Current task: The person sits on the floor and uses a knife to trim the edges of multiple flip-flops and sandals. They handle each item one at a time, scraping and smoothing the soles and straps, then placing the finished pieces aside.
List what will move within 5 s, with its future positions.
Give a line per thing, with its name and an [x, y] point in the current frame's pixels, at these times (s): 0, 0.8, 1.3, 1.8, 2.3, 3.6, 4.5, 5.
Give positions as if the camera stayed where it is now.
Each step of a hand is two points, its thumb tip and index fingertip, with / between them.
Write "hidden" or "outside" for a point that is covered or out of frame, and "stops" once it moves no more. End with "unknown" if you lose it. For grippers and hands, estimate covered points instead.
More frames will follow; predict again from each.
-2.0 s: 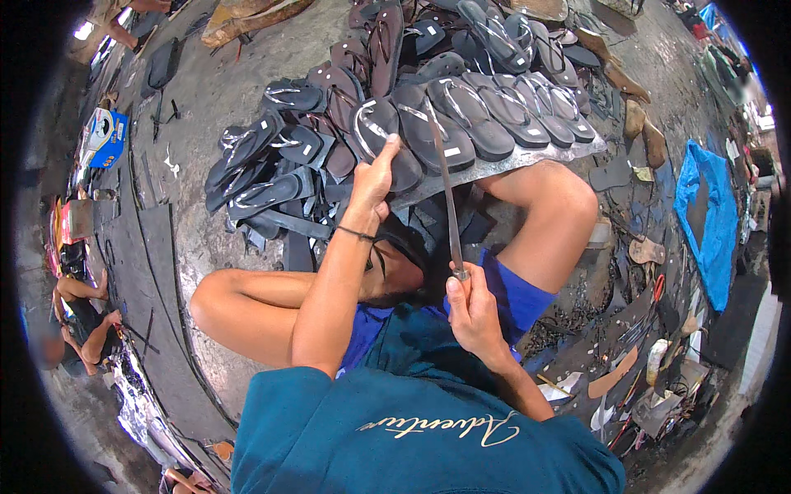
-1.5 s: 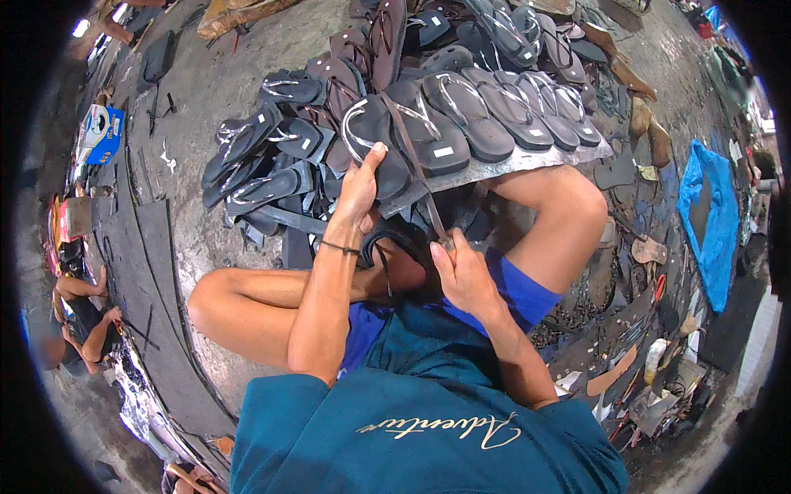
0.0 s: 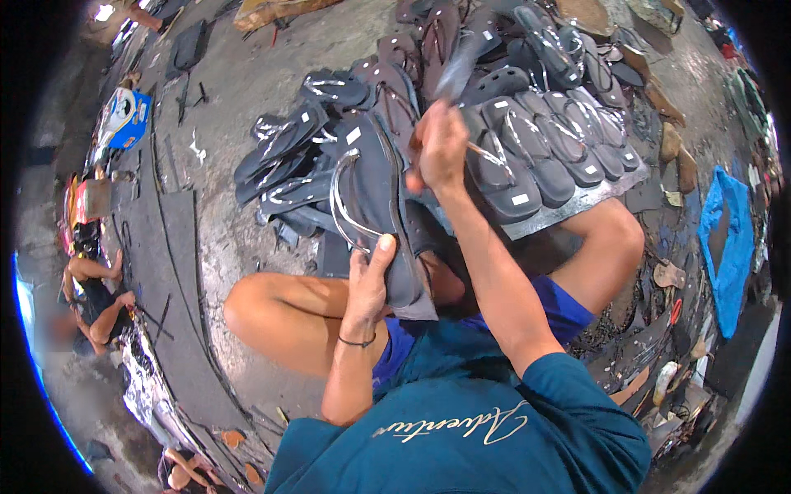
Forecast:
long knife with orange handle: [450, 84] [574, 164] [512, 249] [496, 225] hidden [564, 190] [477, 183] [468, 146]
black flip-flop with silver straps: [374, 207] [309, 140] stops
black flip-flop with silver straps: [497, 173] [497, 173] [460, 152] [453, 158] [446, 167] [282, 181] stops
black flip-flop with silver straps: [529, 151] [529, 151] [499, 142] [497, 142] [489, 146] [465, 156] [448, 164] [458, 178]
black flip-flop with silver straps: [562, 140] [562, 140] [530, 133] [534, 134] [535, 139] [505, 143] [491, 146] [506, 157]
black flip-flop with silver straps: [590, 133] [590, 133] [565, 132] [570, 134] [573, 138] [544, 136] [532, 142] [546, 148]
black flip-flop with silver straps: [611, 128] [611, 128] [595, 133] [599, 133] [604, 136] [581, 135] [569, 136] [579, 137]
left hand: [390, 230]/[405, 234] [383, 158]/[398, 159] [447, 159]/[455, 168] [450, 172]/[457, 174] [453, 186]/[463, 187] [478, 165]/[490, 170] [454, 162]/[463, 169] [464, 178]/[479, 183]
right hand: [444, 105]/[434, 128] [531, 215]/[525, 211] [508, 306]/[513, 288] [493, 256]/[506, 247] [491, 215]/[494, 198] [533, 270]/[538, 249] [482, 235]/[489, 227] [473, 221]/[480, 193]

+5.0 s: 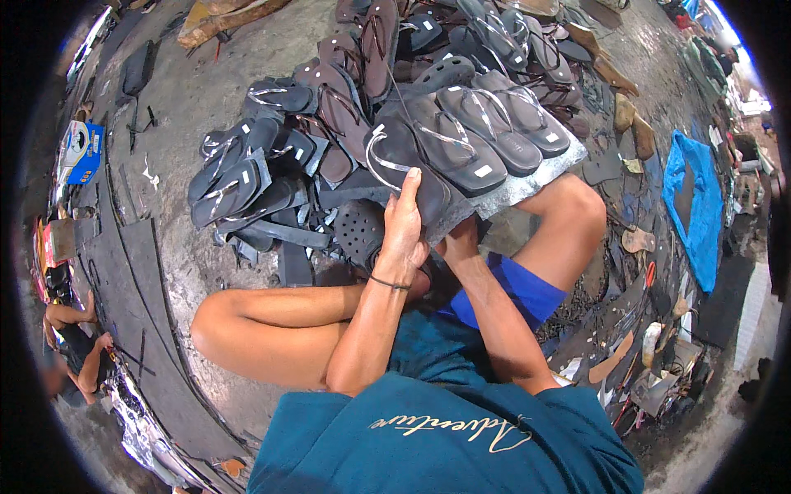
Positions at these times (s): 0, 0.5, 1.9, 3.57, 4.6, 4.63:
long knife with orange handle: [414, 138] hidden [459, 206] hidden [519, 120] [528, 128]
black flip-flop with silver straps: [405, 170] [398, 178] [324, 166] stops
black flip-flop with silver straps: [454, 144] [449, 144] [421, 147] [430, 189] [269, 183] [269, 183]
black flip-flop with silver straps: [494, 131] [491, 135] [448, 123] [462, 167] [419, 155] [420, 154]
black flip-flop with silver straps: [528, 116] [522, 115] [503, 116] [511, 154] [474, 145] [476, 148]
left hand: [413, 170]/[429, 174] [404, 176]/[419, 181] [410, 149]/[413, 153] [412, 207]/[419, 205] [440, 158]/[423, 155] [441, 155]/[429, 152]
right hand: [428, 213]/[431, 184] [429, 170]/[437, 149] [459, 272]/[469, 267] [400, 167]/[413, 160] [508, 160]/[521, 148] [513, 168]/[524, 154]

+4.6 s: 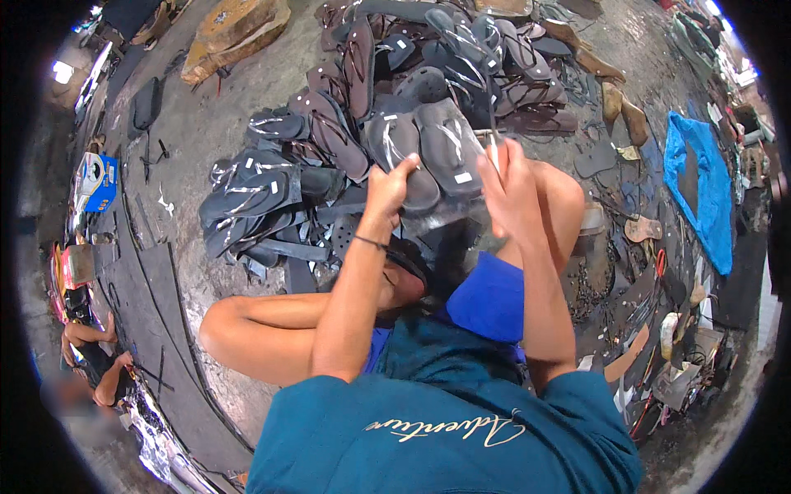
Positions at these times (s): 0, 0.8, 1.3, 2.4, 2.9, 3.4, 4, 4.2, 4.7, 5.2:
long knife with orange handle: [492, 121] [436, 198] [421, 144] [374, 91] [379, 98] [389, 154] [514, 74] [470, 100] [472, 126] [404, 86]
black flip-flop with silver straps: [402, 161] [401, 156] [409, 165] [316, 222] [312, 226] [276, 180] stops
black flip-flop with silver straps: [450, 148] [447, 146] [454, 154] [430, 173] [430, 173] [404, 183] [387, 271] [390, 272] [265, 222] [367, 246]
left hand: [418, 159]/[410, 159] [404, 154]/[411, 167] [417, 166]/[421, 173] [336, 254]/[330, 237] [328, 229]/[332, 226] [272, 205]/[245, 202] [364, 229]/[363, 216] [360, 227]/[359, 220] [195, 222]/[215, 198] [363, 263]/[293, 204]
right hand: [481, 161]/[493, 147] [443, 251]/[454, 245] [429, 226]/[434, 212] [355, 124]/[356, 147] [338, 173]/[338, 188] [412, 189]/[424, 183] [483, 110]/[452, 134] [414, 159]/[400, 188] [437, 190]/[423, 187] [404, 231]/[399, 188]

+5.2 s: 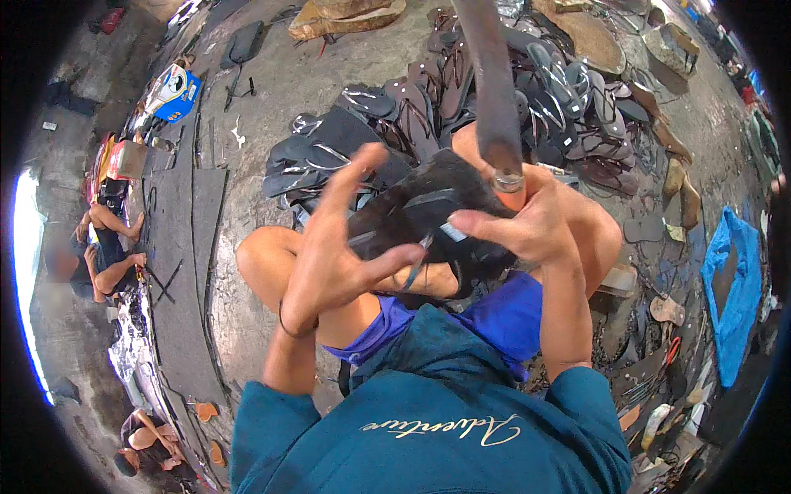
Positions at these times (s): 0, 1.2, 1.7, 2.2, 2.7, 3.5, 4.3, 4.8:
long knife with orange handle: [494, 99] [423, 316] [350, 282] [418, 135] [401, 161] [352, 238] [331, 227] [302, 175]
black flip-flop with silver straps: [426, 216] [354, 310] [387, 336] [335, 235] [365, 210] [340, 248] [339, 256] [341, 249]
left hand: [416, 232]/[374, 163] [363, 299]/[369, 259] [404, 331]/[414, 302] [385, 344]/[407, 297] [348, 206]/[361, 198] [333, 258]/[347, 250] [347, 275]/[351, 254] [348, 264]/[356, 247]
right hand: [461, 215]/[467, 179] [502, 353]/[501, 327] [460, 328]/[450, 297] [441, 238]/[453, 179] [445, 274]/[460, 211] [438, 298]/[425, 272] [403, 270]/[391, 255] [357, 227]/[356, 213]

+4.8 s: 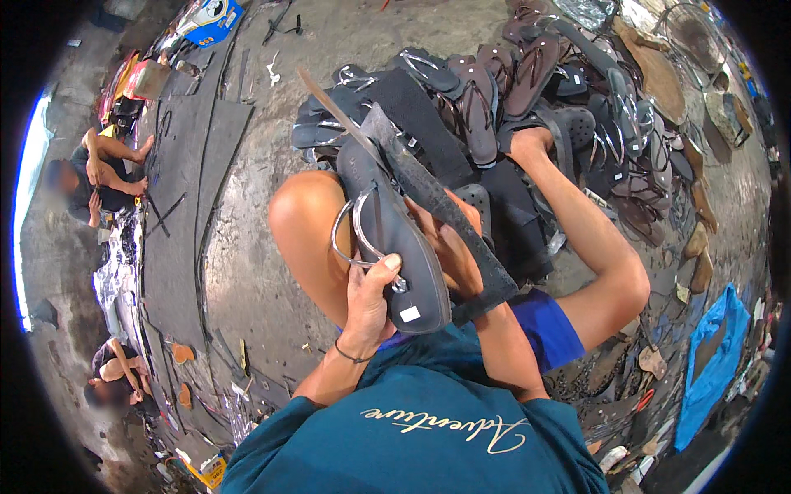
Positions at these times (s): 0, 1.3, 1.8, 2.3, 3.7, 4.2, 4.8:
long knife with orange handle: [358, 136] [420, 285] [402, 275] [377, 265] [433, 267] [430, 266] [404, 134]
black flip-flop with silver straps: [391, 237] [362, 312] [367, 317] [394, 322] [396, 214] [384, 216] [392, 236]
left hand: [395, 257]/[402, 234] [353, 245]/[371, 235] [371, 275]/[386, 264] [430, 307]/[433, 278] [403, 239]/[416, 223] [387, 229]/[408, 231] [400, 264]/[418, 270]
right hand: [410, 213]/[411, 196] [481, 335]/[494, 308] [513, 332]/[520, 293] [504, 310]/[498, 272] [487, 334]/[496, 311] [479, 331]/[488, 308] [436, 185]/[442, 170]

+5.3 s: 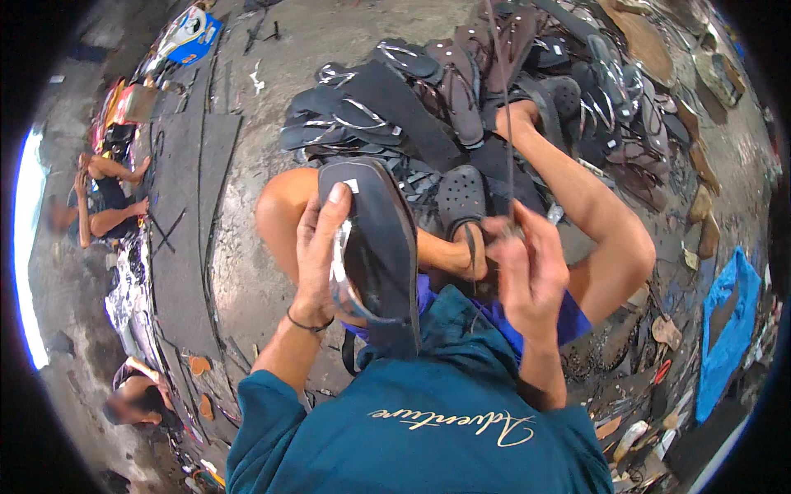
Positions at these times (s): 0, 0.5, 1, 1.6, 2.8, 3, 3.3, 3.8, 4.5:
long knife with orange handle: [509, 154] [410, 294] [346, 207] [401, 157] [628, 172] [648, 134] [592, 163] [578, 215] [428, 281]
black flip-flop with silver straps: [402, 114] [402, 114] [402, 114] [402, 114] [398, 177] [437, 262] [438, 293] [424, 278] [358, 288]
black flip-flop with silver straps: [373, 253] [363, 290] [370, 296] [380, 275] [383, 130] stops
left hand: [338, 190]/[356, 182] [314, 224]/[340, 212] [328, 235]/[349, 218] [346, 213]/[360, 197] [330, 81]/[383, 101] [419, 173]/[446, 194] [431, 217]/[435, 212] [401, 207]/[407, 205] [345, 231]/[357, 217]
right hand: [497, 245]/[508, 211] [466, 343]/[474, 320] [444, 280]/[448, 251] [440, 230]/[431, 215] [611, 185]/[587, 185] [617, 141]/[562, 146] [492, 181]/[479, 185] [523, 271]/[494, 285] [486, 330]/[494, 306]

